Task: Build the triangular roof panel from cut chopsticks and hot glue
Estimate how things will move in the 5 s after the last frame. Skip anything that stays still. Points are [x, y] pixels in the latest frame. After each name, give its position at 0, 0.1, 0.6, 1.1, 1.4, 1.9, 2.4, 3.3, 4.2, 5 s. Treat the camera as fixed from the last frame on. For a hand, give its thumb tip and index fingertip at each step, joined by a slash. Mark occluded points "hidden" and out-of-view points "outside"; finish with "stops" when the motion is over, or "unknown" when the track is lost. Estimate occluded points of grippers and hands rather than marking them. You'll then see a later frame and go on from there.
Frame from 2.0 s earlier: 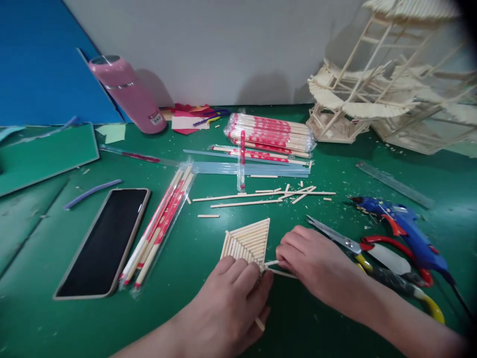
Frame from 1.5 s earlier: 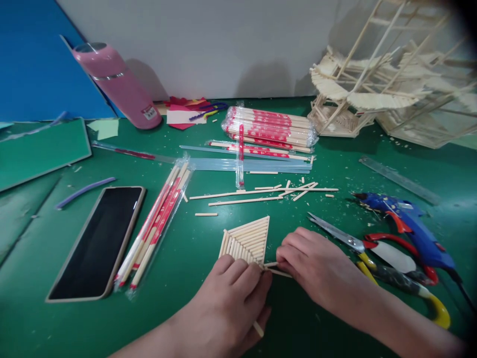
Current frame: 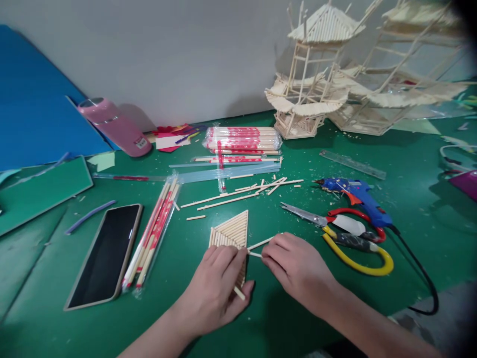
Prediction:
cut chopstick piece: [265, 242] [265, 242] [265, 242] [265, 242] [264, 242] [256, 245] [255, 245] [256, 245] [251, 249] [257, 245]
cut chopstick piece: [258, 256] [258, 256] [256, 259] [256, 261] [267, 271] [267, 271] [267, 271] [267, 271] [264, 261] [267, 260]
cut chopstick piece: [239, 292] [239, 292] [240, 292] [239, 293] [245, 293] [247, 296] [246, 297] [227, 297] hidden [242, 294]
left hand: [247, 281]/[252, 254] [247, 281]/[252, 254] [247, 281]/[252, 255] [245, 280]/[252, 255] [246, 279]/[259, 261] [248, 277]/[259, 260] [248, 272]/[258, 262] [235, 267]/[244, 262] [238, 266]/[247, 257] [245, 268]/[255, 258]
right hand: [266, 256]/[265, 263] [266, 257]/[264, 264] [264, 262]/[264, 268] [263, 265]/[261, 270] [278, 243]/[272, 241] [267, 242]/[262, 246] [268, 242]/[269, 250] [266, 245]/[259, 245] [254, 256]/[251, 260] [269, 244]/[262, 244]

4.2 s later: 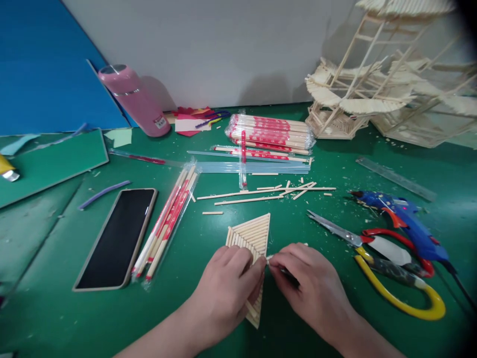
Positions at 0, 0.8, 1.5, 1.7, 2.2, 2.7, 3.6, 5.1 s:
triangular chopstick roof panel: [251, 244] [250, 243] [246, 249] [245, 249] [251, 260] [247, 270] [249, 266] [260, 270]
cut chopstick piece: [271, 258] [279, 254] [277, 255] [277, 255] [283, 254] [285, 255] [290, 254] [289, 258]
cut chopstick piece: [285, 272] [288, 272] [289, 273] [289, 273] [289, 273] [289, 273] [289, 273] [298, 274]
cut chopstick piece: hidden [266, 312] [284, 331] [283, 330] [250, 309] [210, 250] [216, 248] [235, 254]
left hand: [257, 275]/[267, 265] [265, 279]/[276, 268] [269, 302]/[277, 269] [264, 300]/[277, 267] [244, 277]/[243, 252] [209, 248]/[209, 235] [235, 255]/[226, 262] [259, 260]/[261, 248]
right hand: [276, 266]/[270, 269] [294, 256]/[286, 254] [287, 250]/[285, 257] [287, 250]/[286, 259] [295, 248]/[287, 242] [298, 247]/[292, 245] [278, 353]/[266, 304] [300, 260]/[294, 263]

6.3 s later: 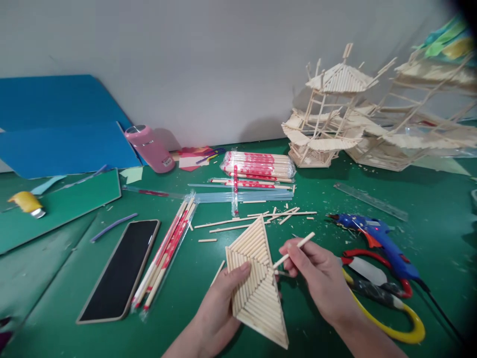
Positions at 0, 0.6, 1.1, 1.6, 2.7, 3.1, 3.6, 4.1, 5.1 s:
triangular chopstick roof panel: [255, 278] [250, 279] [253, 281] [251, 278] [249, 277] [247, 275] [242, 270] [246, 275] [246, 275]
cut chopstick piece: [282, 273] [278, 269] [280, 273] [286, 275] [298, 279] [302, 285] [308, 278] [301, 285] [283, 289]
left hand: [253, 263]/[265, 266] [253, 267]/[259, 256] [259, 271]/[261, 255] [258, 270]/[255, 251] [256, 269]/[257, 260] [254, 268]/[258, 256] [250, 264]/[252, 255] [253, 268]/[257, 259] [256, 269]/[258, 260]

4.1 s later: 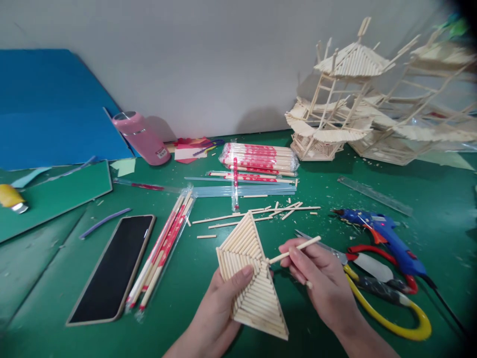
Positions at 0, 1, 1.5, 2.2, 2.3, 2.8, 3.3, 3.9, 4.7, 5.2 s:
cut chopstick piece: [306, 283] [287, 287] [286, 286] [285, 285] stops
right hand: [290, 249]/[280, 252] [287, 249]/[277, 252] [286, 250]/[276, 254] [283, 249]/[273, 251] [283, 249]/[273, 251] [283, 249]/[273, 252] [289, 249]/[275, 242] [279, 252]/[271, 251] stops

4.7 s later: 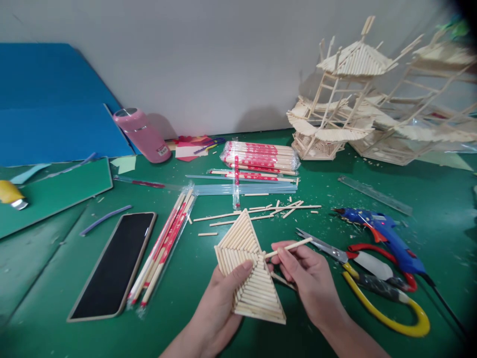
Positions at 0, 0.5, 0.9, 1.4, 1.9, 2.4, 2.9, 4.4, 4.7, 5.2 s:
cut chopstick piece: [288, 248] [288, 248] [289, 247] [285, 245] [285, 244] [286, 245] [284, 243] [277, 236] stops
cut chopstick piece: [283, 280] [283, 280] [285, 281] [279, 276] [279, 267] [280, 264] [291, 263] [288, 256] stops
right hand: [279, 251]/[272, 248] [279, 250]/[271, 248] [282, 249]/[273, 240] [286, 286]/[278, 276] [292, 280]/[279, 269] [289, 272]/[279, 261] [285, 262]/[289, 267] [270, 238]/[267, 247] stops

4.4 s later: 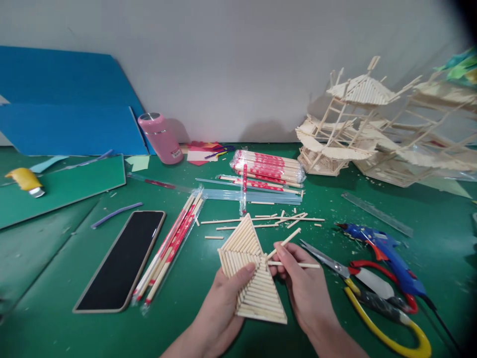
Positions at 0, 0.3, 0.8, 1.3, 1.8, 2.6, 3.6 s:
cut chopstick piece: [294, 265] [293, 263] [292, 262] [292, 262] [287, 259] hidden [280, 261]
right hand: [277, 245]/[273, 254] [276, 246]/[273, 253] [275, 245]/[272, 254] [275, 245]/[269, 247] [312, 248]/[315, 231] [278, 256]/[270, 264] [352, 308]/[346, 315]

